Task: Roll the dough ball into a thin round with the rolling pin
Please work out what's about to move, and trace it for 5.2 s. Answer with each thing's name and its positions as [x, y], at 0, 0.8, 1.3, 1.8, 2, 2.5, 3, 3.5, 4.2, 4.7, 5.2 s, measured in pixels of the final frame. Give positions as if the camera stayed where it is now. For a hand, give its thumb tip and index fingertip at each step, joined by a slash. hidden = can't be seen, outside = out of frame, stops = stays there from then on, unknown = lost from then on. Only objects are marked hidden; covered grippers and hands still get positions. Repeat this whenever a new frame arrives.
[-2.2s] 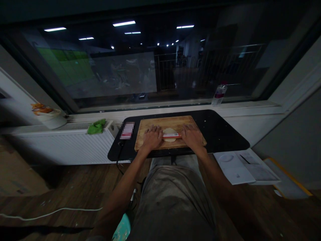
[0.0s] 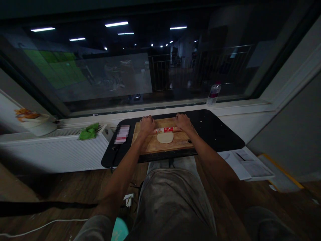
wooden rolling pin with red and white label: [165, 130] [166, 134] [167, 136] [168, 139] [168, 139] [168, 140] [168, 140] [166, 137] [165, 132] stops
left hand: [152, 119]/[152, 119] [155, 127]/[154, 125] [155, 131]/[155, 129] [156, 135]/[157, 132] [156, 136]/[157, 132] [156, 137]/[157, 134] [156, 137]/[156, 133] [155, 134]/[153, 128] unknown
right hand: [174, 118]/[176, 119] [177, 125]/[176, 119] [179, 129]/[179, 124] [180, 133]/[182, 128] [180, 135]/[182, 129] [181, 137]/[182, 129] [180, 134]/[180, 127] [178, 129]/[177, 124] [174, 120]/[174, 121] [174, 121]/[174, 121] [177, 125]/[177, 127]

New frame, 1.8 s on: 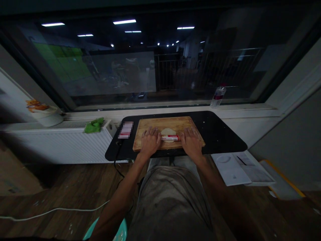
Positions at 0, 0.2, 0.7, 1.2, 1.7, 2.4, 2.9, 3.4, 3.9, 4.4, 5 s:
wooden rolling pin with red and white label: [170, 138] [170, 138] [170, 139] [170, 139] [168, 135] [167, 131] [168, 132] [168, 132] [169, 133] [171, 122] [172, 120]
right hand: [182, 133]/[184, 128] [182, 134]/[184, 129] [183, 136]/[185, 129] [182, 134]/[183, 127] [181, 129]/[180, 124] [177, 120]/[177, 120] [177, 121]/[177, 121] [179, 125]/[180, 127] [179, 128]/[179, 129] [179, 125]/[177, 123] [179, 123]/[178, 121]

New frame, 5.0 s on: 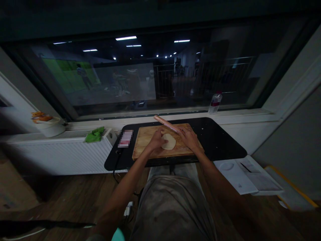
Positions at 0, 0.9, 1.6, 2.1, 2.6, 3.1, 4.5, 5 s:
wooden rolling pin with red and white label: [171, 127] [173, 127] [169, 136] [169, 136] [168, 137] [169, 139] [170, 143] [169, 144]
left hand: [166, 141]/[164, 131] [165, 129]/[167, 129] [158, 131]/[159, 130] [159, 131]/[159, 127] [160, 133]/[160, 131] [158, 136]/[158, 135] [158, 139]/[159, 136] [157, 140]/[160, 137]
right hand: [178, 130]/[176, 128] [179, 130]/[177, 128] [176, 133]/[175, 135] [178, 130]/[176, 127] [178, 132]/[176, 127] [179, 133]/[178, 133] [182, 140]/[181, 135] [183, 143]/[183, 135]

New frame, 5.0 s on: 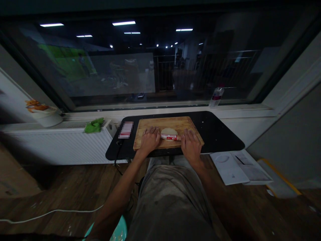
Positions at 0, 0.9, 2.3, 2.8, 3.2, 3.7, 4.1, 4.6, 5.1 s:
wooden rolling pin with red and white label: [170, 137] [169, 133] [169, 132] [169, 134] [170, 136] [170, 137] [170, 133] [169, 130] [169, 130]
left hand: [158, 133]/[160, 130] [158, 127]/[157, 123] unknown
right hand: [183, 136]/[184, 129] [181, 126]/[179, 124] [180, 125]/[179, 123] [181, 128]/[179, 129] [181, 132]/[180, 129] [182, 134]/[181, 130] [182, 127]/[181, 123] [179, 120]/[179, 116] [180, 123]/[178, 121]

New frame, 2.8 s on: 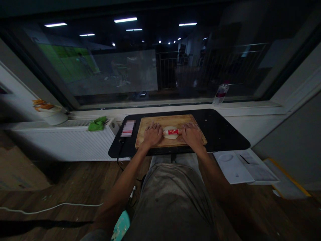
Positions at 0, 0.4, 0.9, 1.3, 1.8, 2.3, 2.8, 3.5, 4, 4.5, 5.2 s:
left hand: [160, 129]/[161, 127] [161, 131]/[161, 132] [161, 131]/[162, 130] [163, 126]/[163, 125] [163, 123]/[162, 121] [163, 122]/[161, 122] [164, 126]/[164, 122] stops
right hand: [183, 126]/[182, 127] [184, 130]/[183, 127] [184, 133]/[184, 128] [184, 125]/[183, 121] [182, 118]/[181, 113] [182, 121]/[180, 119] [184, 124]/[183, 126] [184, 135]/[184, 129] [185, 123]/[184, 124] [185, 123]/[184, 124] [185, 129]/[185, 127]

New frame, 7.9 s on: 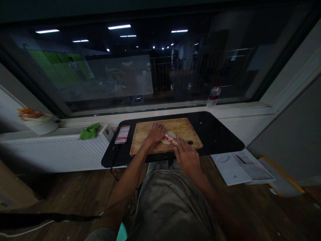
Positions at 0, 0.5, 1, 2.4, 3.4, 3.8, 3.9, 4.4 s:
wooden rolling pin with red and white label: [169, 138] [170, 137] [170, 134] [172, 123] [167, 129] stops
left hand: [164, 129]/[165, 130] [166, 128]/[166, 130] [165, 129]/[165, 129] [172, 142]/[167, 131] [153, 121]/[154, 121] [155, 127]/[156, 123] [156, 127]/[157, 124] [158, 127]/[158, 126]
right hand: [175, 147]/[175, 137] [178, 143]/[177, 136] [182, 129]/[181, 128] [183, 119]/[184, 122] unknown

